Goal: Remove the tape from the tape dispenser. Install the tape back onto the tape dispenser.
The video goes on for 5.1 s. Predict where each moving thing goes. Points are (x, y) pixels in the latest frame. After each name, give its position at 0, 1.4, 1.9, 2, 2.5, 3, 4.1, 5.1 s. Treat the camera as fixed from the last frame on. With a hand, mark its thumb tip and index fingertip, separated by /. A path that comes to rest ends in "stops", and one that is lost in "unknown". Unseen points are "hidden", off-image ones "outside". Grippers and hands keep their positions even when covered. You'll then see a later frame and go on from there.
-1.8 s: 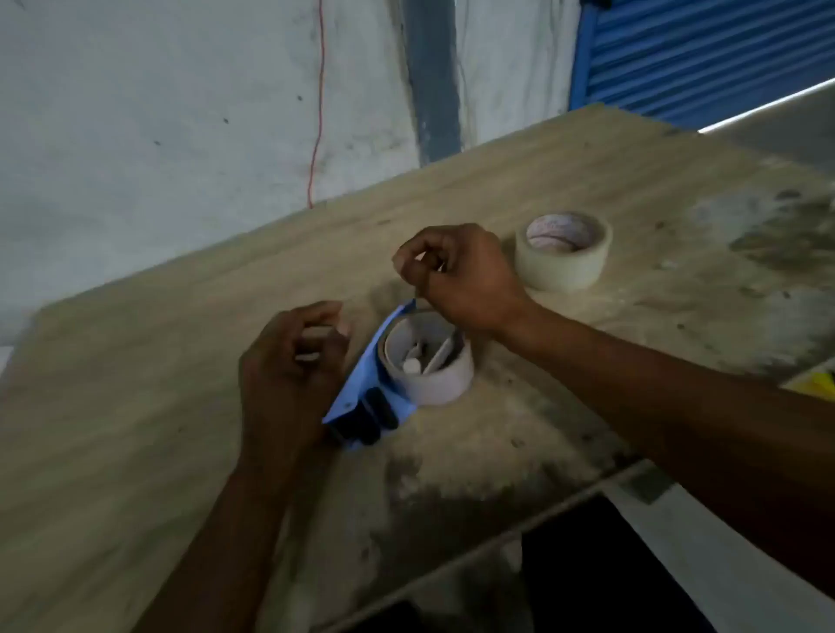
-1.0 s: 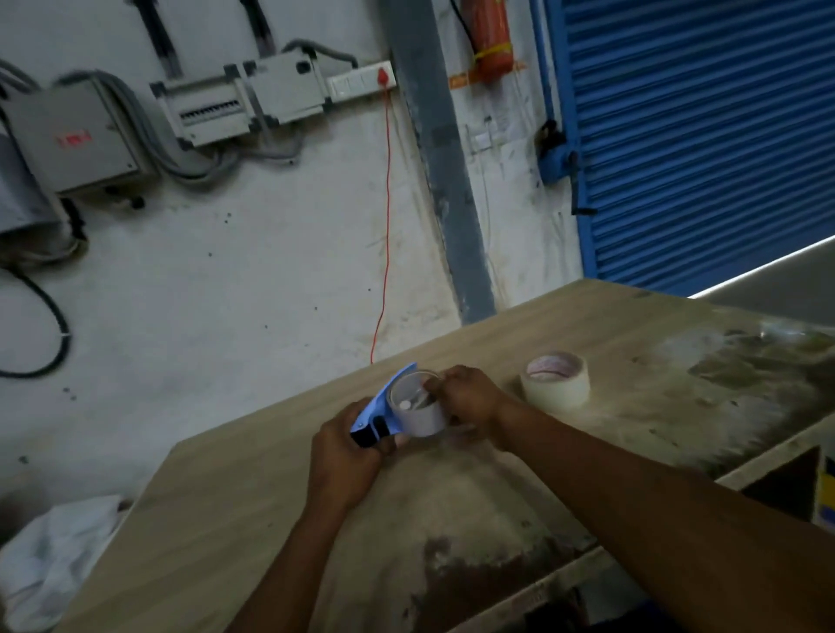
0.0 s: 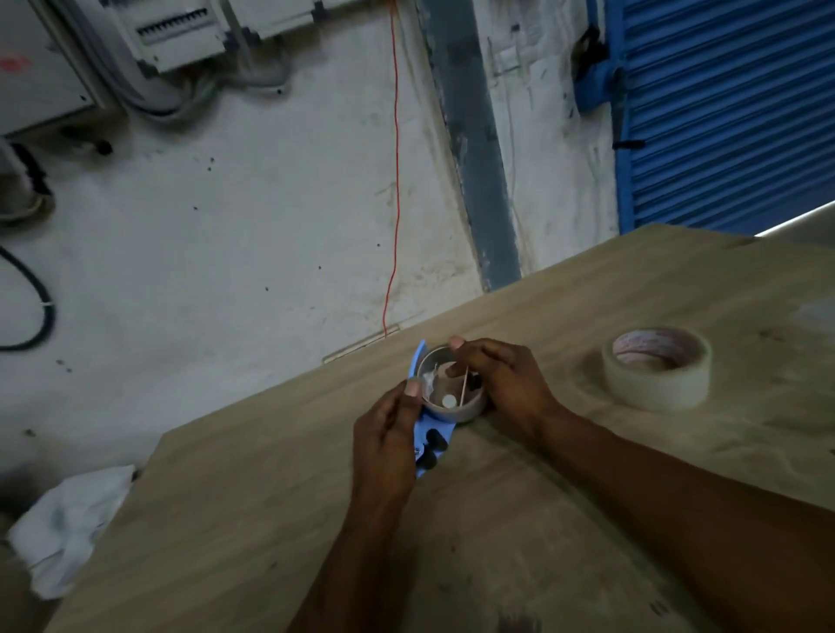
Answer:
blue tape dispenser: (429, 410) (383, 388) (387, 396) (384, 392) (363, 402) (417, 440) (396, 494) (396, 494)
empty white cardboard tape core: (453, 384) (424, 391) (423, 383) (423, 382) (462, 349) (468, 368) hidden hidden
roll of clear tape: (656, 368) (656, 368) (656, 368) (656, 368) (656, 368) (656, 368) (453, 378) (409, 379)
left hand: (411, 382)/(432, 391) (383, 385)/(356, 357) (381, 383)/(349, 359) (383, 380)/(347, 356) (336, 379)/(354, 395) (393, 397)/(405, 447) (445, 425)/(406, 342) (364, 372)/(377, 362)
right hand: (453, 338)/(451, 364) (400, 441)/(422, 333) (417, 425)/(418, 340) (420, 423)/(419, 336) (450, 386)/(468, 308) (492, 381)/(495, 346) (476, 442)/(457, 395) (442, 403)/(429, 325)

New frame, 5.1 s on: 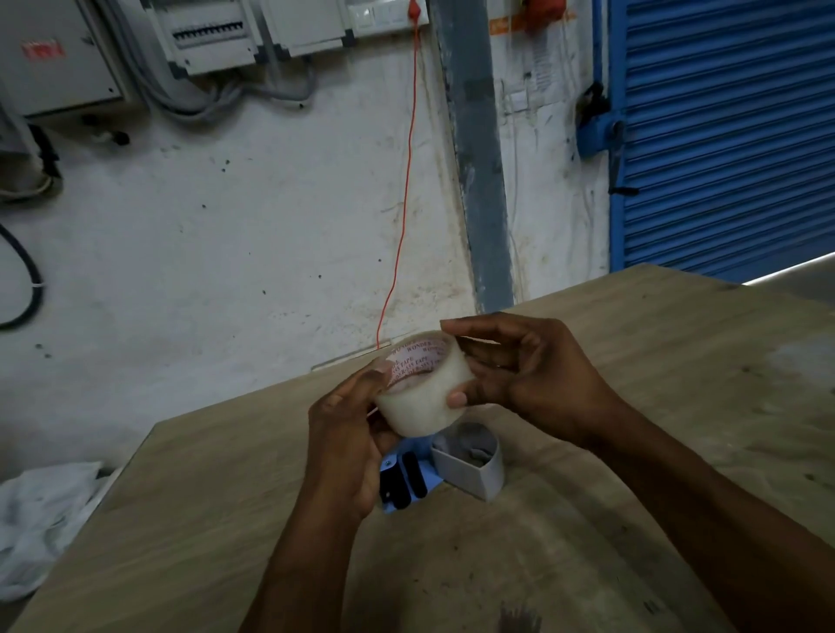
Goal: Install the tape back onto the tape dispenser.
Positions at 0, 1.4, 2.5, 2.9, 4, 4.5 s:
roll of clear tape: (421, 382) (455, 397) (471, 430) (466, 421) (497, 417) (511, 412)
left hand: (384, 370)/(394, 362) (443, 389)/(440, 361) (420, 378)/(429, 379) (411, 373)/(420, 380) (443, 382)/(446, 387) (456, 388)/(457, 390)
right hand: (460, 402)/(451, 330) (496, 371)/(478, 343) (449, 418)/(456, 344) (455, 476)/(441, 355) (501, 472)/(464, 359) (515, 477)/(479, 352)

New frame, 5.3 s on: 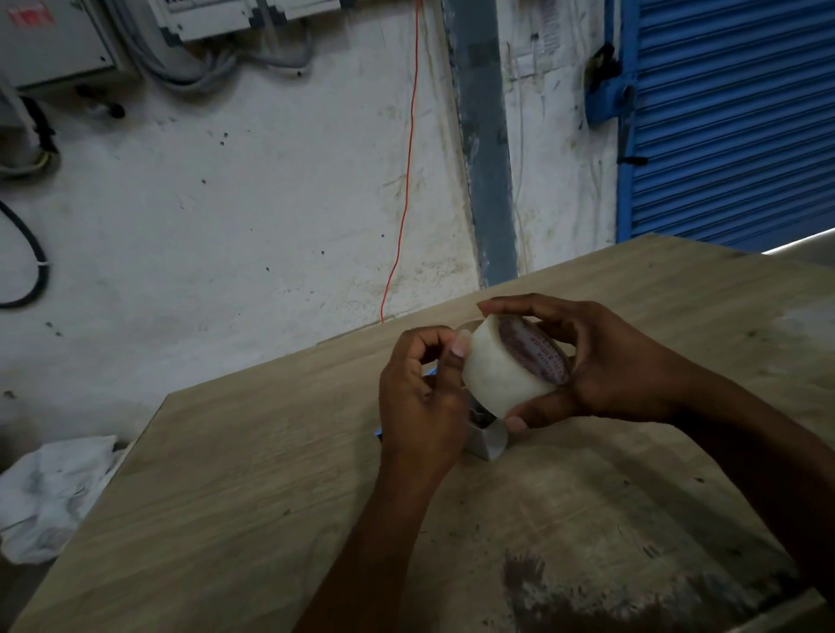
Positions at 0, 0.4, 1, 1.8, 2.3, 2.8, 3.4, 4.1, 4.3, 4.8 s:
roll of clear tape: (517, 367) (558, 364) (562, 383) (567, 390) (569, 398) (569, 391) (572, 386) (568, 384) (570, 386) (579, 383)
left hand: (456, 335)/(460, 345) (480, 358)/(487, 321) (499, 359)/(499, 355) (514, 369)/(514, 354) (523, 374)/(526, 374) (511, 378)/(506, 364) (520, 364)/(519, 372) (516, 374)/(519, 362) (523, 373)/(528, 371) (537, 378)/(536, 378)
right hand: (517, 428)/(486, 307) (598, 342)/(521, 346) (587, 311)/(569, 342) (569, 325)/(513, 360) (549, 327)/(508, 384) (550, 325)/(495, 394) (549, 329)/(509, 377) (548, 326)/(508, 385) (543, 332)/(505, 385) (554, 329)/(515, 378)

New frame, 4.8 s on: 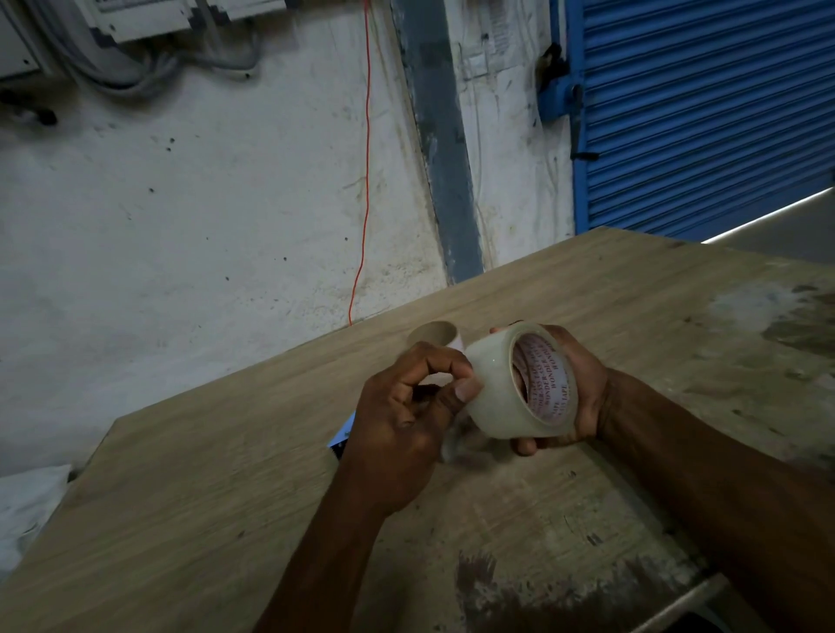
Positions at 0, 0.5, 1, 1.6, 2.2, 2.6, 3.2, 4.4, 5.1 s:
blue tape dispenser: (447, 439) (447, 439) (447, 439) (447, 439) (447, 439) (447, 439) (337, 442) (345, 433) (361, 417)
roll of clear tape: (521, 381) (489, 365) (480, 341) (462, 362) (416, 359) (424, 377) (418, 394) (424, 423) (438, 416)
left hand: (477, 380)/(474, 381) (426, 352)/(427, 353) (380, 342)/(366, 325) (449, 402)/(426, 328) (347, 325)/(367, 351) (349, 369)/(359, 369) (345, 381)/(360, 371) (378, 465)/(340, 356) (389, 453)/(364, 337)
right hand: (500, 328)/(463, 379) (513, 302)/(435, 374) (503, 316)/(467, 340) (485, 317)/(450, 384) (442, 317)/(442, 351) (448, 334)/(459, 376) (441, 350)/(466, 403) (432, 383)/(470, 423) (418, 475)/(452, 370)

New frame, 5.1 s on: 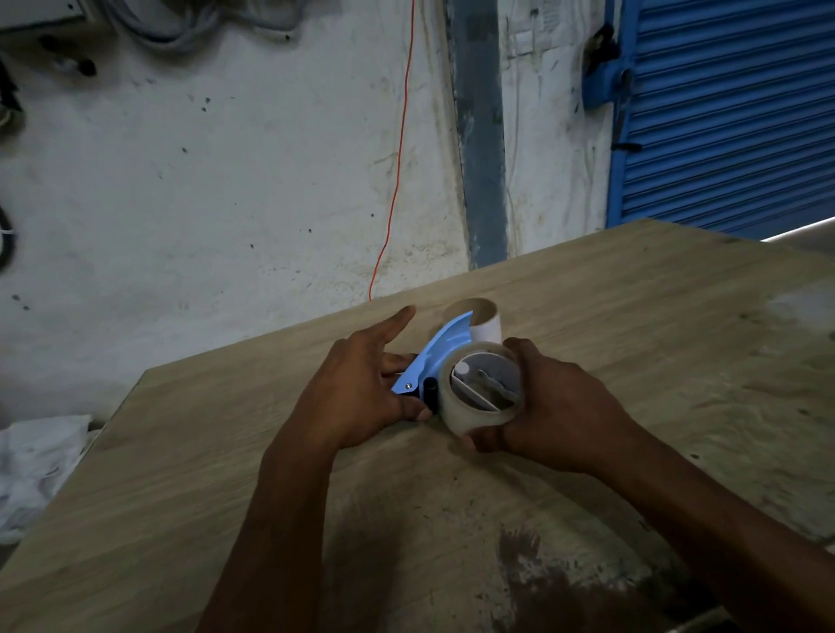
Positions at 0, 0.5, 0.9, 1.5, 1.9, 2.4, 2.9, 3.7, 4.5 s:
blue tape dispenser: (437, 369) (450, 354) (459, 355) (459, 385) (462, 386) (467, 390) (467, 378) (458, 398) (447, 421)
roll of clear tape: (481, 389) (484, 390) (491, 391) (492, 411) (499, 414) (503, 418) (494, 401) (498, 408) (469, 413)
left hand: (429, 421)/(409, 303) (423, 398)/(425, 319) (427, 402)/(445, 349) (420, 384)/(444, 375) (434, 391)/(456, 385) (440, 386)/(448, 393) (421, 385)/(440, 385) (427, 388)/(444, 391) (433, 399)/(438, 404)
right hand: (461, 445)/(496, 345) (475, 472)/(508, 276) (474, 451)/(516, 297) (486, 467)/(498, 312) (503, 474)/(509, 324) (510, 478)/(499, 337) (477, 466)/(476, 309) (454, 435)/(441, 363) (427, 437)/(438, 394)

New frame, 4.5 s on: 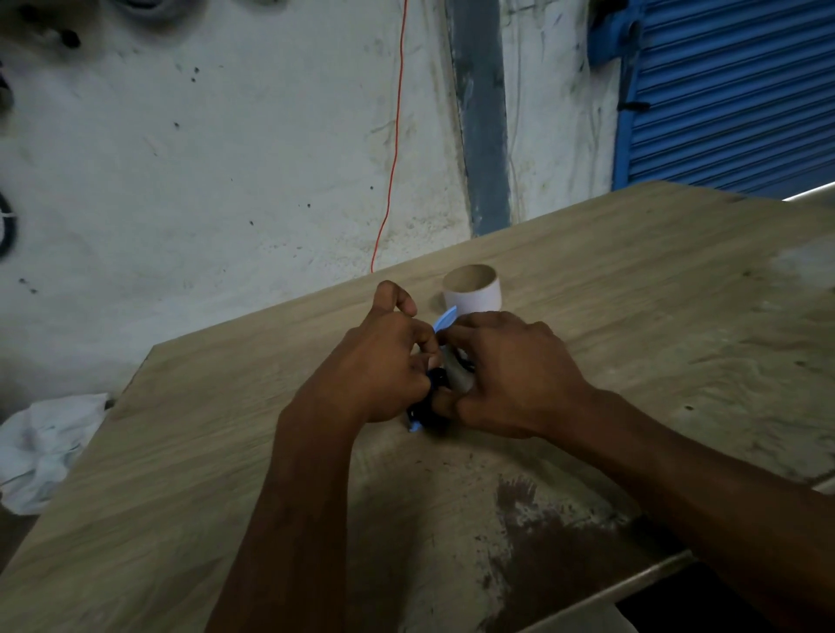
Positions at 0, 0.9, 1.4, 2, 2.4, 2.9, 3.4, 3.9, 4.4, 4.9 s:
blue tape dispenser: (438, 365) (457, 355) (454, 351) (451, 354) (450, 355) (440, 353) (434, 360) (442, 373) (466, 361) (468, 359)
roll of clear tape: (467, 372) (501, 362) (488, 355) (491, 364) (490, 363) (484, 371) (500, 389) (525, 408) (527, 391) (515, 383)
left hand: (433, 361)/(437, 365) (441, 367)/(448, 360) (440, 362)/(444, 353) (441, 338)/(455, 336) (427, 362)/(451, 309) (455, 414)/(442, 316) (446, 407)/(442, 335) (434, 407)/(442, 363) (445, 413)/(447, 359) (444, 408)/(453, 352)
right hand: (427, 395)/(437, 356) (472, 371)/(480, 304) (438, 380)/(467, 309) (442, 400)/(466, 331) (443, 411)/(468, 330) (446, 372)/(432, 347) (443, 374)/(434, 354) (453, 380)/(454, 373) (478, 332)/(476, 318) (496, 434)/(485, 336)

